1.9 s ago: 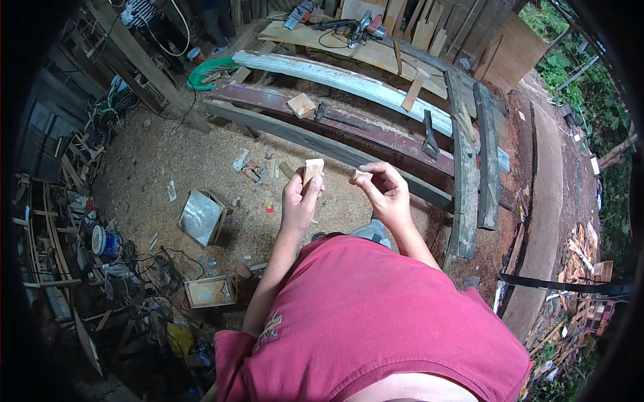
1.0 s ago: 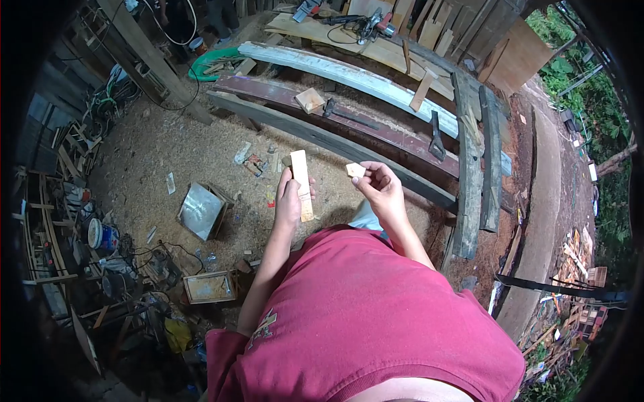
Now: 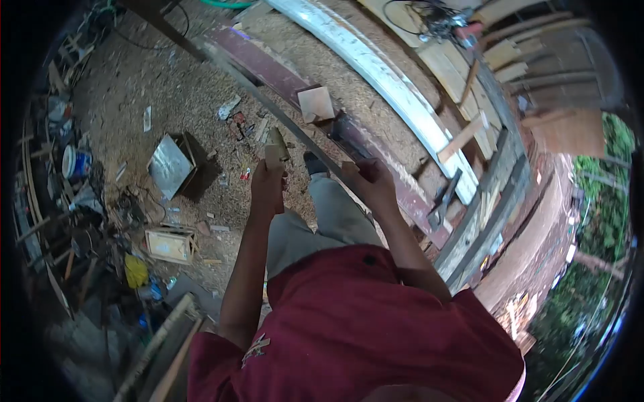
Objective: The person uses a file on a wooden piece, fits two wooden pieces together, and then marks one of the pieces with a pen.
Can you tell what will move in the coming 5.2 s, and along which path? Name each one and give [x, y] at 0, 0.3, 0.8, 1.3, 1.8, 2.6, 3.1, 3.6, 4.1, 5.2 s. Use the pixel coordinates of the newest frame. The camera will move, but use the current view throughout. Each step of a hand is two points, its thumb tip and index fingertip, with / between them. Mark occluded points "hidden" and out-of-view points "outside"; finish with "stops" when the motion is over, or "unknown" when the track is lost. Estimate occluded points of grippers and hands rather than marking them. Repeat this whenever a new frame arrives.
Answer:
long wooden strip: [275, 173] [281, 134] [288, 111] [295, 109] [294, 109] [296, 93] [270, 97] [284, 109] [268, 110] [266, 111]
small wooden piece: [350, 169] [322, 111] [314, 103] [308, 100] [310, 102] [310, 104] [310, 102] [309, 102] [309, 99] [303, 93]
left hand: [282, 163]/[281, 163] [292, 129]/[288, 130] [294, 115]/[290, 105] [298, 115]/[294, 99] [294, 115]/[294, 100] [293, 100]/[293, 89] [275, 98]/[274, 90] [288, 112]/[286, 103] [265, 104]/[269, 98] [262, 108]/[259, 103]
right hand: [350, 172]/[356, 165] [323, 111]/[329, 106] [312, 105]/[313, 92] [313, 105]/[307, 92] [311, 106]/[307, 93] [307, 103]/[307, 94] [308, 103]/[307, 95] [309, 104]/[306, 93] [315, 92]/[307, 89] [304, 89]/[299, 82]

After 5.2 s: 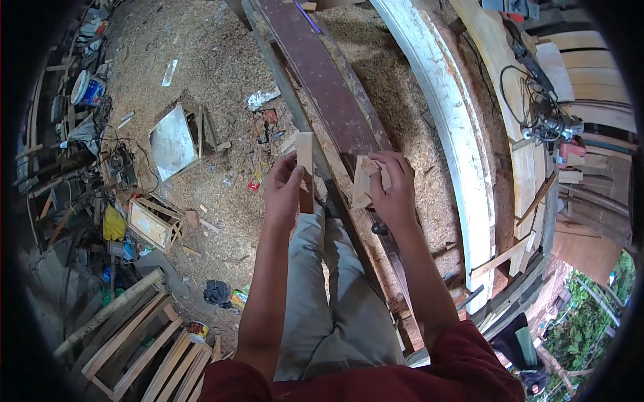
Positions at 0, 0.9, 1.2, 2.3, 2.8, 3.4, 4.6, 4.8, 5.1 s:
long wooden strip: [305, 171] [302, 58] [296, 47] [318, 136] [312, 152] [313, 283] outside outside outside
small wooden piece: [369, 166] [368, 164] [368, 164] [354, 138] [320, 139] [311, 267] hidden hidden hidden
left hand: [301, 166]/[299, 151] [299, 54]/[295, 58] [293, 48]/[286, 50] [305, 125]/[319, 118] [305, 149]/[320, 135] [289, 262]/[312, 229] unknown
right hand: [377, 172]/[375, 158] [348, 83]/[345, 78] [339, 60]/[338, 55] [351, 148]/[363, 132] [317, 157]/[328, 140] [336, 281]/[324, 280] unknown

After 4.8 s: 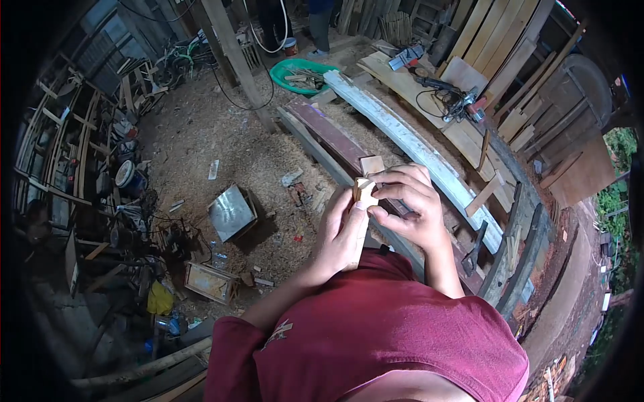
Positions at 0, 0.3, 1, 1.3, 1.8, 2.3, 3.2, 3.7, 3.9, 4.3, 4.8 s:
long wooden strip: [355, 229] [350, 240] [383, 218] [391, 215] [400, 212] [402, 216] [410, 205] [410, 208] [411, 209] [414, 208] [410, 202]
small wooden piece: [366, 193] [359, 205] [392, 183] [407, 185] [416, 189] [419, 192] [426, 182] [428, 184] [429, 185] [431, 184] [424, 174]
left hand: [361, 205]/[366, 195] [350, 211]/[364, 201] [379, 186]/[397, 188] [393, 189]/[403, 185] [402, 190]/[411, 185] [403, 195]/[414, 188] [410, 184]/[422, 178] [411, 185]/[421, 185] [413, 185]/[422, 184] [418, 187]/[424, 185] [415, 174]/[424, 177]
right hand: [371, 212]/[379, 196] [365, 224]/[371, 205] [426, 205]/[433, 185] [427, 208]/[434, 178] [432, 200]/[432, 179] [439, 200]/[436, 180] [431, 206]/[446, 172] [432, 203]/[445, 173] [433, 202]/[447, 174] [435, 202]/[447, 174] [450, 187]/[462, 162]

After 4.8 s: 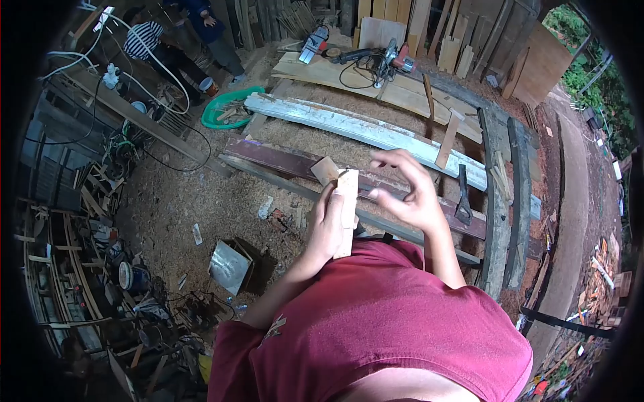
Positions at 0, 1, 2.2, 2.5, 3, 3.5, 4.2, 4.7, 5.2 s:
long wooden strip: [344, 219] [302, 239] [231, 296] [225, 254] [230, 169] [236, 168] [222, 200] [216, 278] [191, 314]
small wooden piece: [346, 184] [305, 218] [223, 281] [218, 239] [225, 160] [232, 161] [216, 186] [204, 259] [176, 294]
purple pen: hidden hidden hidden hidden [242, 136] [247, 140] [247, 151] [224, 221] [170, 288]
left hand: [335, 191]/[350, 184] [300, 234]/[306, 217] [222, 287]/[225, 285] [215, 242]/[219, 241] [224, 162]/[227, 162] [230, 163]/[233, 163] [213, 189]/[220, 187] [200, 264]/[205, 258] [176, 301]/[175, 289]
right hand: [372, 192]/[374, 160] [317, 223]/[313, 207] [260, 225]/[264, 223] [246, 189]/[248, 188] [250, 142]/[252, 141] [255, 144]/[257, 141] [249, 159]/[254, 156] [225, 222]/[225, 219] [173, 286]/[170, 278]

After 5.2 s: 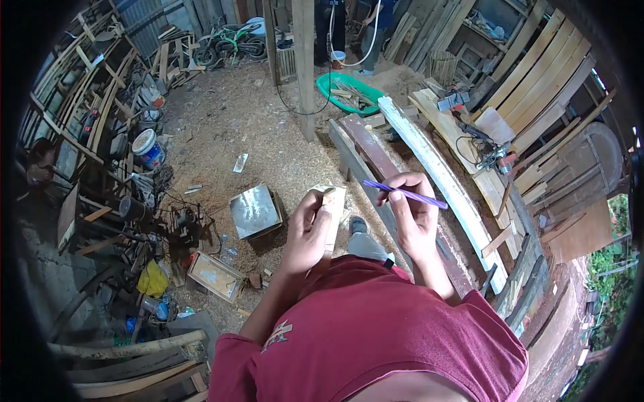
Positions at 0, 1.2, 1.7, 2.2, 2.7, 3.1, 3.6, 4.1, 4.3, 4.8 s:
long wooden strip: [329, 231] [355, 289] [351, 291] [348, 287] [353, 289] [355, 295] [356, 297] [357, 299] [362, 298] [367, 297]
small wooden piece: [332, 200] [358, 265] [353, 266] [351, 265] [355, 265] [359, 272] [361, 275] [362, 275] [367, 273] [374, 272]
purple pen: [404, 194] [411, 283] [405, 289] [398, 302] [417, 302] [416, 301] [413, 283] [413, 296] [424, 299] [429, 297]
left hand: [327, 207]/[333, 195] [354, 272]/[359, 265] [347, 275]/[350, 272] [343, 274]/[337, 249] [347, 276]/[342, 250] [354, 280]/[354, 264] [354, 285]/[356, 268] [357, 283]/[363, 275] [362, 282]/[366, 275] [368, 280]/[374, 273]
right hand: [392, 193]/[392, 184] [394, 275]/[400, 272] [387, 280]/[393, 277] [379, 295]/[386, 290] [396, 291]/[404, 291] [394, 292]/[402, 290] [386, 280]/[394, 275] [394, 288]/[400, 286] [403, 289]/[411, 289] [409, 287]/[416, 287]

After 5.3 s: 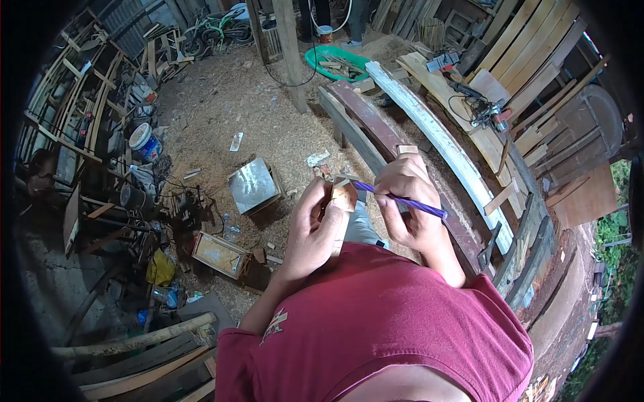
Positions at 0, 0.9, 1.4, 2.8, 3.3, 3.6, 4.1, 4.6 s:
long wooden strip: [340, 222] [347, 237] [407, 245] [542, 266] [543, 261] [550, 266] [556, 263] [554, 258]
small wooden piece: [344, 195] [355, 207] [427, 219] [551, 253] [552, 249] [557, 260] [560, 265] [557, 260]
purple pen: [399, 199] [415, 206] [479, 239] [565, 283] [568, 280] [583, 279] [581, 271] [584, 270]
left hand: [339, 204]/[345, 196] [347, 215]/[352, 208] [420, 222]/[424, 220] [548, 256]/[550, 255] [549, 251]/[549, 251] [553, 262]/[554, 260] [557, 267]/[557, 265] [554, 263]/[554, 260]
right hand: [375, 198]/[383, 193] [389, 205]/[394, 202] [458, 233]/[466, 231] [561, 277]/[564, 276] [566, 273]/[568, 273] [581, 274]/[581, 271] [577, 265]/[578, 265] [580, 263]/[581, 263]

